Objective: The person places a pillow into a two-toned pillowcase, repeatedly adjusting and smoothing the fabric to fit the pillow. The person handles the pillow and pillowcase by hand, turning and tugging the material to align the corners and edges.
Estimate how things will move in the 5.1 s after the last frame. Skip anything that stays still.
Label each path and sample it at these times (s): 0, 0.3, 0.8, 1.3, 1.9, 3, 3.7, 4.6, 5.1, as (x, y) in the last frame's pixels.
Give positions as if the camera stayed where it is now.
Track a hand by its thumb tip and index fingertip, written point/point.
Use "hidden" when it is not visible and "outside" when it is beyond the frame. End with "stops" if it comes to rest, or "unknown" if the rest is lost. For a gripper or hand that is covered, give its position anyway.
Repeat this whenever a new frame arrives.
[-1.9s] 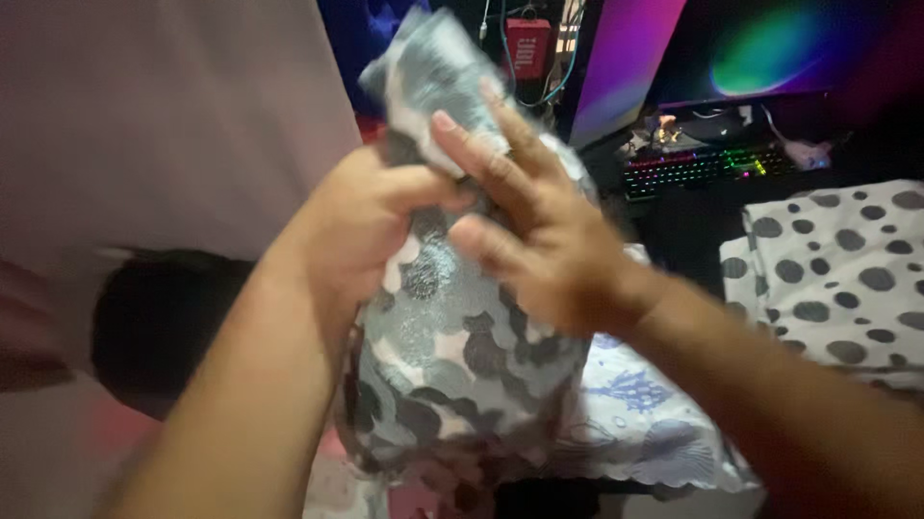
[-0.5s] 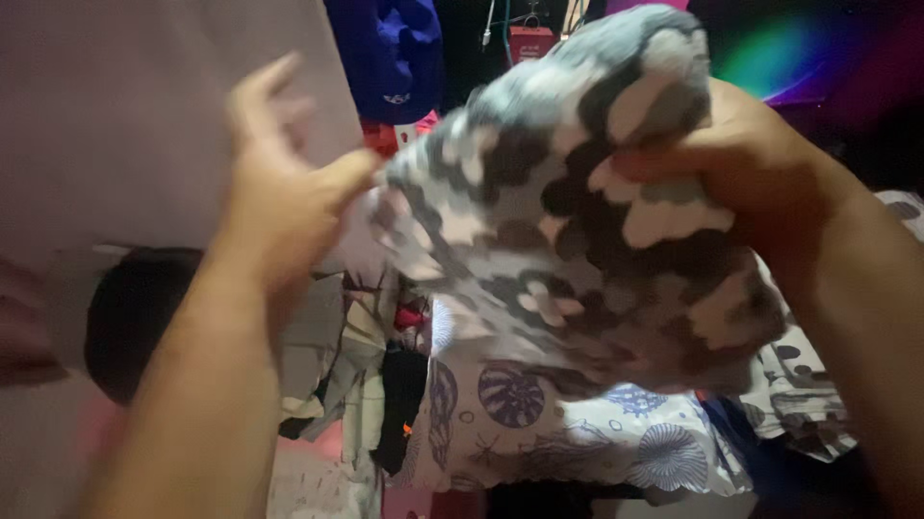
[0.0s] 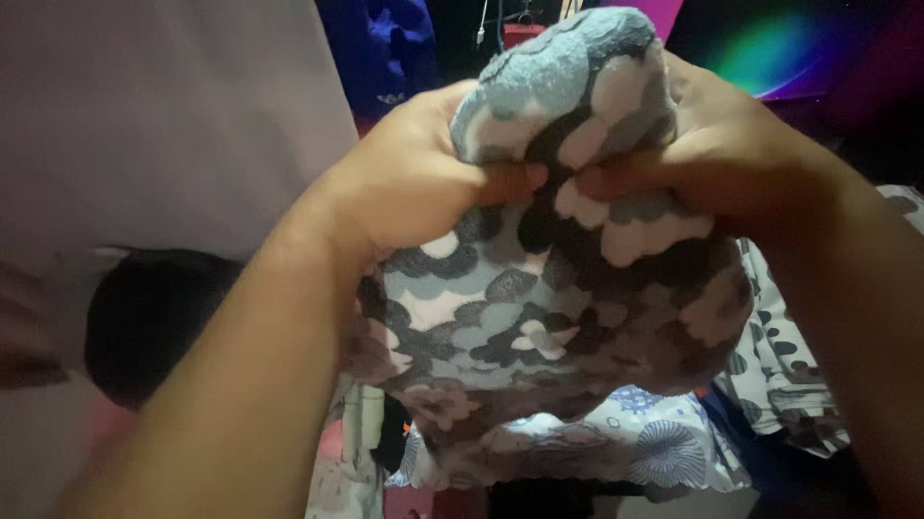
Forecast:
grey floral fleece blanket: (556, 252) (520, 208) (513, 201) (553, 225) (476, 271) (594, 294) (854, 245) (881, 298) (837, 273)
left hand: (546, 181)/(559, 123) (452, 107)/(464, 52) (439, 97)/(445, 55) (475, 178)/(513, 101) (474, 119)/(490, 97) (555, 321)/(588, 265) (804, 265)/(779, 194) (833, 272)/(849, 236) (811, 282)/(816, 246)
right hand: (587, 191)/(558, 92) (601, 247)/(581, 61) (580, 205)/(537, 112) (610, 172)/(554, 113) (509, 148)/(537, 38) (647, 247)/(625, 219) outside outside outside

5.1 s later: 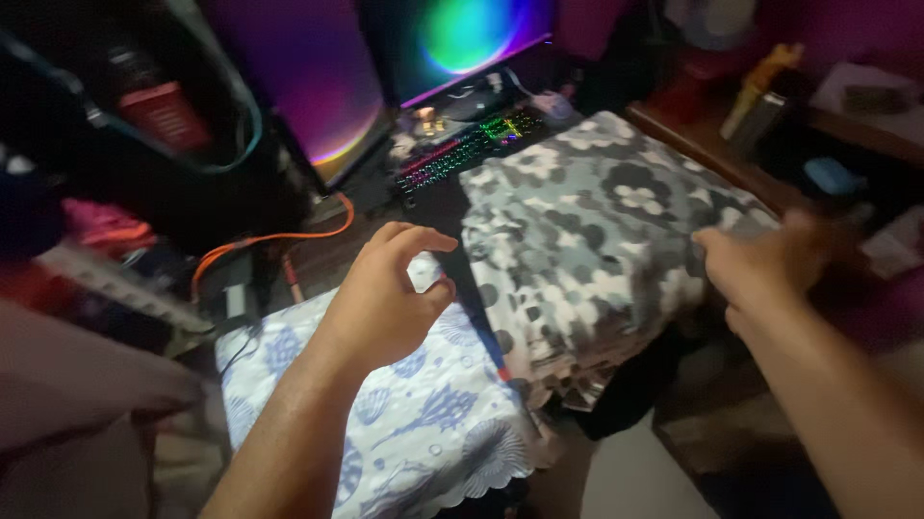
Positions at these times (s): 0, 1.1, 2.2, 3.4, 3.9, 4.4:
left hand: (453, 288)/(452, 246) outside outside outside outside outside
right hand: (694, 235)/(775, 213) outside outside outside outside (59, 399)/(134, 328)

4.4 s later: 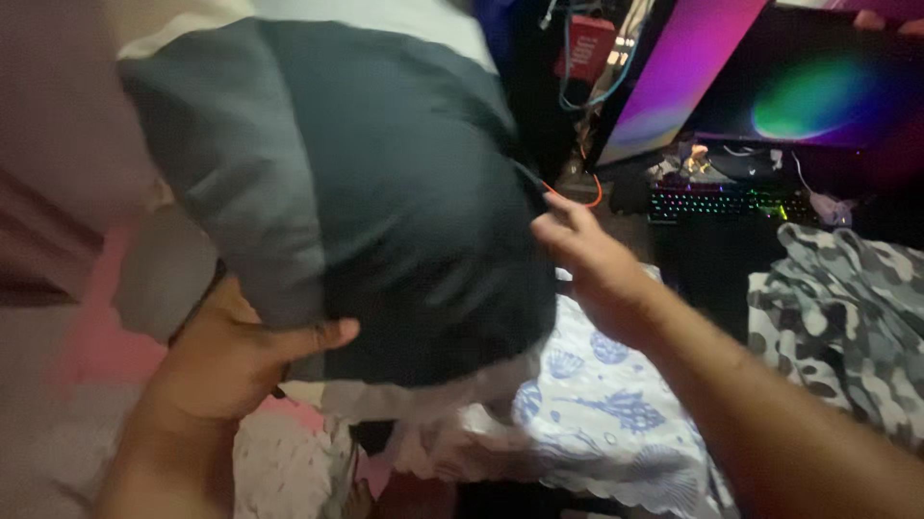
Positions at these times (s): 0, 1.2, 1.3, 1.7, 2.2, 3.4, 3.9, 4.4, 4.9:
pillow in black, grey and cream pillowcase: (368, 209) (598, 259) (596, 244) (589, 306) (619, 322) (609, 334) (607, 344) (588, 323) (529, 271)
left hand: (345, 329)/(346, 280) (491, 177)/(464, 132) (462, 122)/(428, 99) (460, 128)/(452, 123) (493, 188)/(497, 214) (577, 255)/(568, 163) (599, 210)/(598, 229) (566, 187)/(571, 209) (482, 140)/(488, 134)
right hand: (544, 218)/(539, 194) (712, 284)/(707, 211) (711, 286)/(725, 200) (697, 292)/(686, 241) (718, 240)/(694, 225) (707, 167)/(665, 168) (751, 133)/(694, 129) (706, 109)/(681, 108) (588, 449)/(649, 239)

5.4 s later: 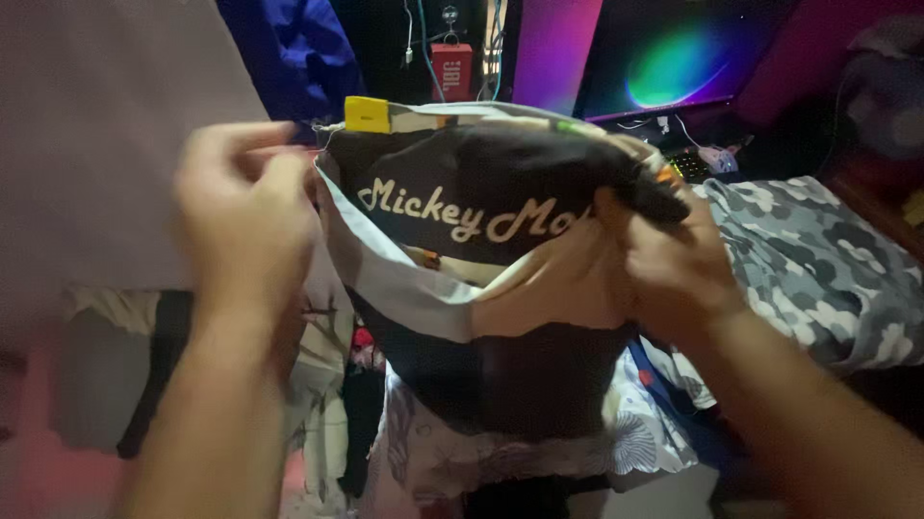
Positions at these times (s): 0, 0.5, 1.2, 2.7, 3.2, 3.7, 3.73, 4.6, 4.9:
pillow in black, grey and cream pillowcase: (484, 274) (490, 274) (503, 306) (534, 255) (440, 287) (417, 270) (416, 270) (467, 279) (459, 268)
left hand: (296, 146)/(284, 126) (396, 208)/(425, 233) (425, 101)/(436, 133) (386, 341)/(426, 359) (246, 316)/(288, 310) (188, 286)/(261, 266) (187, 287)/(259, 267) (278, 321)/(313, 293) (299, 245)/(305, 243)
right hand: (610, 203)/(597, 165) (609, 206)/(585, 209) (604, 250)/(570, 219) (698, 117)/(658, 141) (665, 266)/(625, 238) (660, 261)/(641, 237) (661, 256)/(641, 237) (663, 203)/(619, 215) (637, 215)/(605, 214)

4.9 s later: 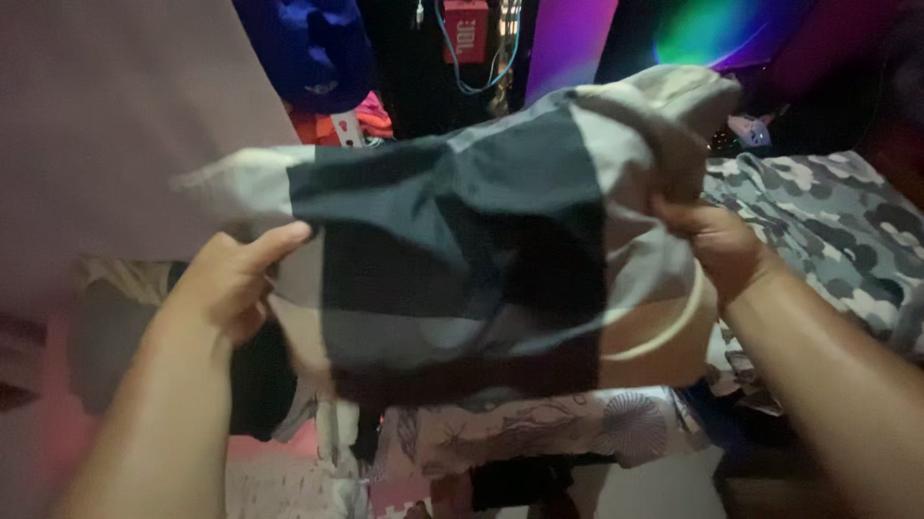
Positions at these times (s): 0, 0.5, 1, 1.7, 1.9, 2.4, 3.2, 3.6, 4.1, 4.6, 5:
pillow in black, grey and cream pillowcase: (469, 252) (475, 280) (467, 306) (483, 271) (501, 298) (457, 231) (439, 245) (463, 269) (493, 297) (465, 287) (461, 267)
left hand: (302, 227)/(308, 224) (334, 267)/(328, 263) (293, 254)/(297, 269) (284, 183)/(175, 145) (558, 252)/(514, 162) (389, 142)/(383, 135) (285, 271)/(328, 254) (120, 325)/(267, 299) (355, 315)/(362, 295) (305, 286)/(329, 261) (273, 222)/(285, 212)
right hand: (663, 196)/(628, 195) (637, 216)/(620, 203) (661, 206)/(645, 224) (689, 80)/(655, 76) (577, 85)/(549, 86) (609, 157)/(653, 99) (626, 233)/(597, 238) (665, 195)/(640, 188) (649, 189)/(627, 195) (656, 165)/(639, 178) (668, 157)/(646, 173)

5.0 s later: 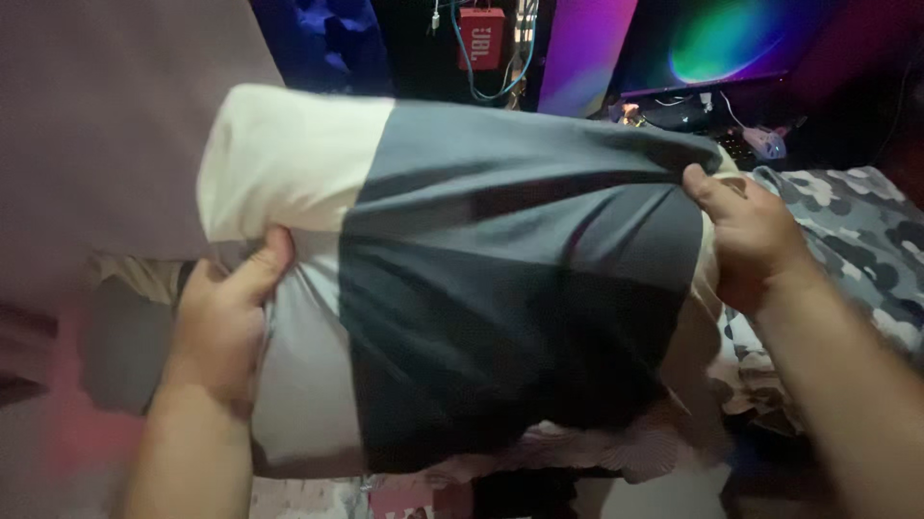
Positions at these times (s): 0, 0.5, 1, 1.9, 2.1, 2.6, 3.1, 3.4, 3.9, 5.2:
pillow in black, grey and cream pillowcase: (469, 274) (456, 263) (488, 323) (498, 315) (496, 306) (481, 293) (497, 288) (468, 273) (490, 295) (415, 303)
left hand: (281, 226)/(293, 215) (264, 178)/(293, 177) (487, 249)/(500, 230) (327, 229)/(343, 226) (307, 223)/(320, 199) (271, 181)/(235, 117) (381, 215)/(398, 207) (396, 154)/(415, 143) (475, 235)/(471, 192) (475, 265)/(482, 241)
right hand: (685, 166)/(661, 181) (685, 179)/(661, 193) (580, 159)/(556, 89) (626, 120)/(611, 130) (659, 110)/(641, 124) (675, 108)/(653, 127) (702, 96)/(687, 112) (648, 155)/(651, 150) (541, 226)/(512, 198) (545, 288)/(554, 248)

